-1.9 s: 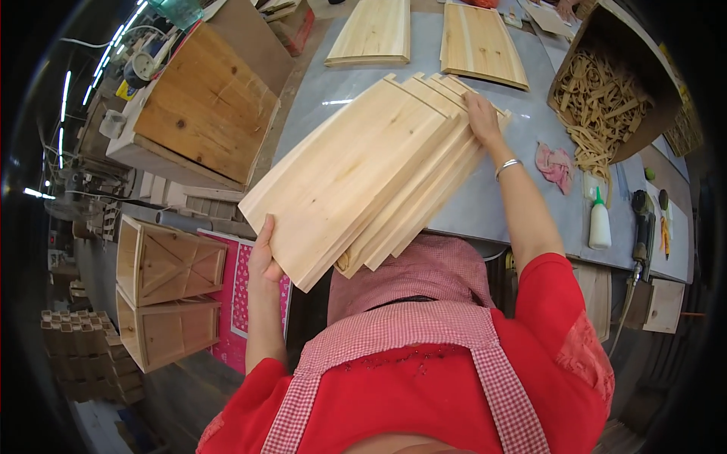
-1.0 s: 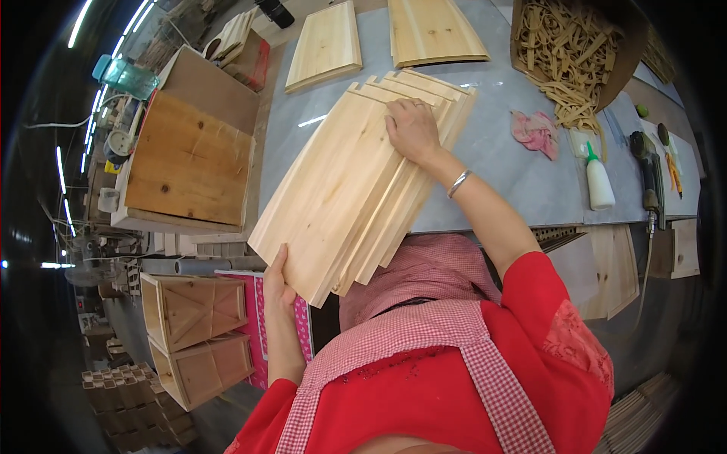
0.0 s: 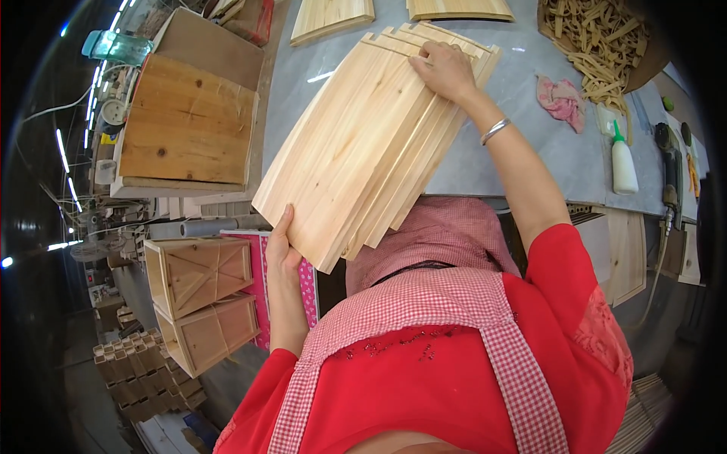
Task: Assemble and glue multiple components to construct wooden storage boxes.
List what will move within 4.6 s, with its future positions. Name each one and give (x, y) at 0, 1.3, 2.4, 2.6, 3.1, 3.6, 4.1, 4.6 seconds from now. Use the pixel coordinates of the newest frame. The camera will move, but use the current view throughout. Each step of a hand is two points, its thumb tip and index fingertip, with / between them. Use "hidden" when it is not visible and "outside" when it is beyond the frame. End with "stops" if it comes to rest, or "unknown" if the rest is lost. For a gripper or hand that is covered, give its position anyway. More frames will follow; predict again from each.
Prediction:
white glue bottle with green nozzle: (622, 163) (620, 137) (526, 53) (481, 37) (488, 42) (459, 36) (469, 45) (444, 43)
pale tapered wooden panel: (338, 148) (359, 149) (357, 151) stops
tapered wooden panel with large brown corner knot: (387, 169) (413, 159) stops
pale tapered wooden panel: (409, 165) (429, 156) stops
left hand: (289, 207)/(296, 202) (381, 90)/(368, 71) stops
right hand: (412, 60)/(425, 58) (617, 142)/(630, 145) (520, 48)/(540, 46) (481, 29)/(496, 36) (484, 39)/(506, 33) (456, 28)/(474, 32) (463, 42)/(486, 32) (441, 37)/(461, 37)

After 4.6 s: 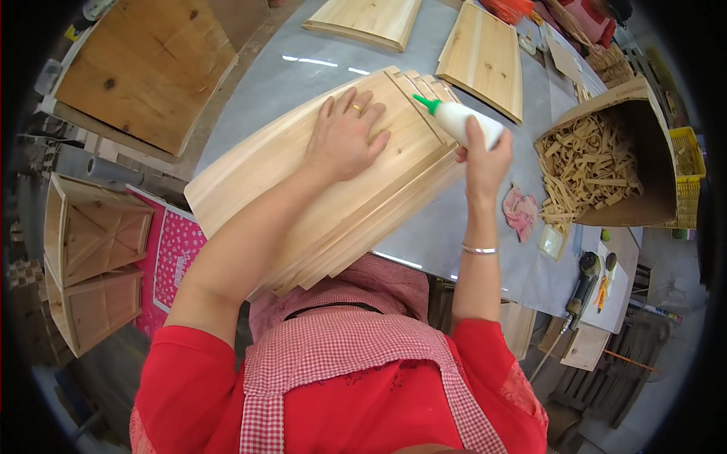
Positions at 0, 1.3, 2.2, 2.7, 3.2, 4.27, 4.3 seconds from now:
white glue bottle with green nozzle: (463, 123) (482, 185) (341, 288) (318, 296) (493, 199) (360, 292) (355, 296)
pale tapered wooden panel: (318, 182) (322, 179) (306, 196) (309, 193) (326, 185) (302, 213) (302, 214)
left hand: (382, 133)/(378, 106) (380, 131)/(376, 105) (358, 148)/(345, 116) (361, 146)/(367, 118) (343, 155)/(350, 124) (353, 155)/(354, 121) (353, 155)/(354, 121)
right hand: (469, 119)/(479, 124) (497, 186)/(494, 189) (347, 290)/(364, 270) (328, 297)/(342, 272) (505, 203)/(503, 204) (363, 295)/(381, 276) (360, 297)/(378, 278)

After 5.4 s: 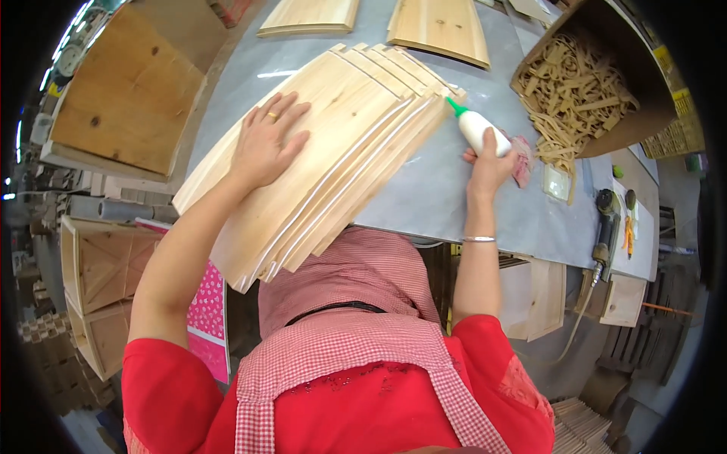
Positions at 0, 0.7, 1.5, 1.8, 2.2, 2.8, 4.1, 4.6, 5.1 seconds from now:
white glue bottle with green nozzle: (480, 132) (391, 240) (368, 268) (433, 211) (514, 144) (505, 115) (353, 269) (536, 222) (551, 221)
pale tapered wooden panel: (298, 153) (274, 191) (285, 174) (283, 165) (287, 154) (285, 149) (257, 187) (283, 167) (271, 179)
tapered wooden panel with large brown corner knot: (338, 178) (338, 178) (338, 178) (330, 177) (331, 170) (325, 166) (310, 175) (329, 179) (334, 181)
pale tapered wooden panel: (358, 182) (358, 182) (358, 182) (350, 181) (355, 173) (353, 163) (311, 206) (357, 203) (271, 186)
tapered wooden panel with two dark knots: (383, 178) (383, 178) (383, 178) (371, 186) (384, 172) (383, 162) (349, 189) (383, 197) (363, 205)
left hand: (304, 135)/(305, 107) (308, 129)/(305, 101) (177, 156)/(177, 145) (243, 242)/(268, 227) (251, 240)/(280, 225) (244, 241)/(273, 226) (245, 225)/(283, 205) (256, 240)/(290, 224) (188, 236)/(217, 218)
right hand: (492, 129)/(497, 136) (400, 238)/(416, 228) (381, 268)/(391, 247) (455, 213)/(456, 199) (526, 143)/(526, 147) (511, 111)/(518, 123) (371, 263)/(386, 242) (535, 229)/(548, 233) (531, 213)/(544, 215)

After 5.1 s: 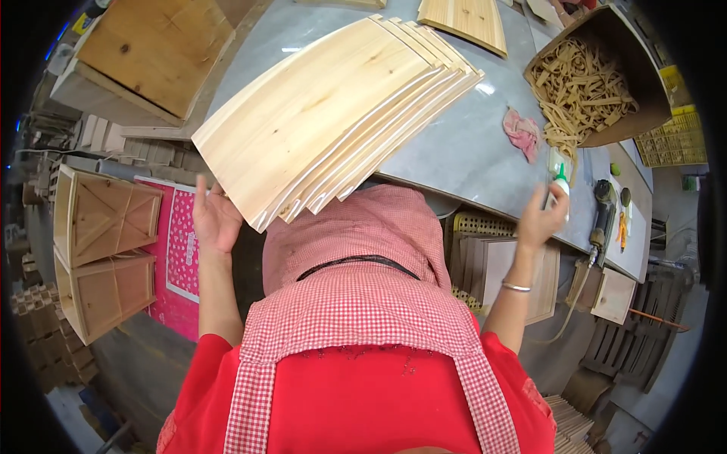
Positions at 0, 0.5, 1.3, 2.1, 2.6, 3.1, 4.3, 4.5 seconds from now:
pale tapered wooden panel: (307, 116) (214, 112) (104, 76) (225, 67) (171, 122) (119, 158) (270, 83) (284, 73)
tapered wooden panel with large brown corner knot: (358, 136) (350, 89) hidden (653, 59) stops
pale tapered wooden panel: (381, 140) (381, 140) (381, 140) (381, 140) (381, 140) (260, 68) hidden hidden
tapered wooden panel with two dark knots: (403, 138) (403, 138) (403, 138) (403, 138) (403, 138) (403, 138) (410, 127) (406, 123)
left hand: (200, 177)/(232, 163) (161, 172)/(187, 136) (127, 214)/(133, 175) (201, 165)/(230, 120) (173, 215)/(190, 169) (144, 251)/(154, 205) (265, 184)/(254, 153) (283, 171)/(273, 148)
right hand: (539, 187)/(551, 190) (283, 180)/(283, 141) unknown

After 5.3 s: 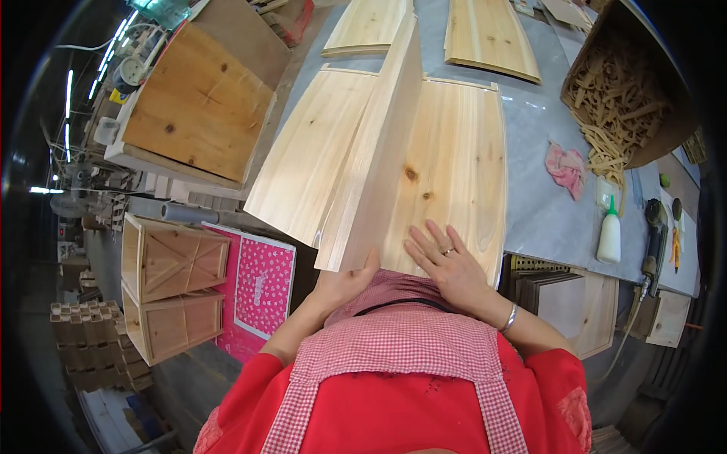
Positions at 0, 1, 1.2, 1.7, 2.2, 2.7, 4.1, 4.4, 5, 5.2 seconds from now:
pale tapered wooden panel: (375, 153) (365, 158) (375, 152) (363, 155) (361, 144) (365, 140) (372, 135) stops
thin square plywood board: (560, 306) (562, 305) (562, 306) (615, 236) (461, 60) (460, 56) (449, 52) (453, 50) (462, 54) (462, 54)
left hand: (374, 253)/(371, 240) (351, 241)/(346, 220) (358, 235)/(353, 214) (365, 243)/(364, 230) (362, 251)/(359, 237) (362, 258)/(358, 246) (370, 263)/(364, 250) (373, 260)/(368, 244) (324, 254)/(330, 218) (315, 164)/(306, 127)
right hand: (433, 268)/(412, 240) (537, 315)/(557, 306) (537, 329)/(553, 316) (641, 277)/(644, 261) (494, 52)/(492, 48) (469, 43)/(474, 30) (463, 44)/(466, 33) (464, 44)/(466, 33) unknown

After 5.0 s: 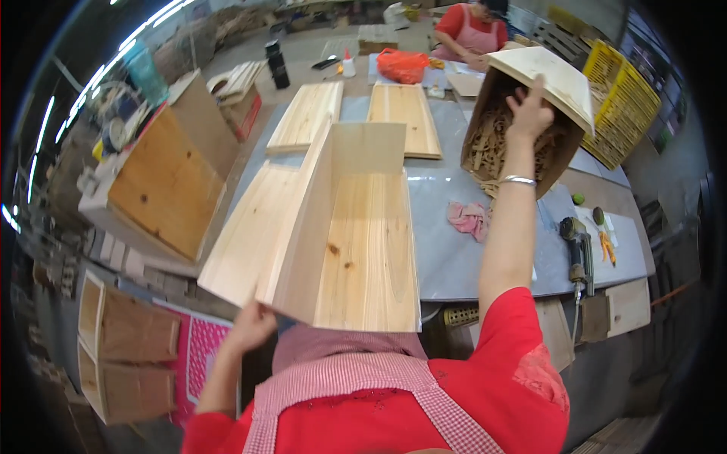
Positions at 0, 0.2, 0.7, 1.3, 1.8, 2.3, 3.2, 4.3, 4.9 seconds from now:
pale tapered wooden panel: (304, 216) (304, 216) (311, 225) (312, 234) (323, 238) (330, 244) (342, 223) stops
tapered wooden panel with large brown corner knot: (551, 79) (553, 81) (522, 198) (445, 229) (446, 235) (446, 234) (450, 221) (359, 351) (359, 351)
pale tapered wooden panel: (250, 233) (250, 233) (250, 233) hidden hidden hidden (264, 233) (376, 199) (356, 214)
left hand: (268, 318)/(273, 287) (261, 239)/(254, 210) (336, 117)/(330, 106) (349, 126)/(340, 126) (354, 123)/(347, 130) (357, 123)/(349, 128) (225, 281)/(226, 286) (334, 323)/(305, 275) (290, 295)/(284, 262)
right hand: (536, 77)/(533, 80) (545, 72)/(553, 77) (503, 302)/(524, 283) (445, 308)/(456, 294) (434, 320)/(441, 307) (433, 322)/(440, 310) (488, 307)/(497, 279) (439, 284)/(414, 254) (412, 283)/(389, 257)

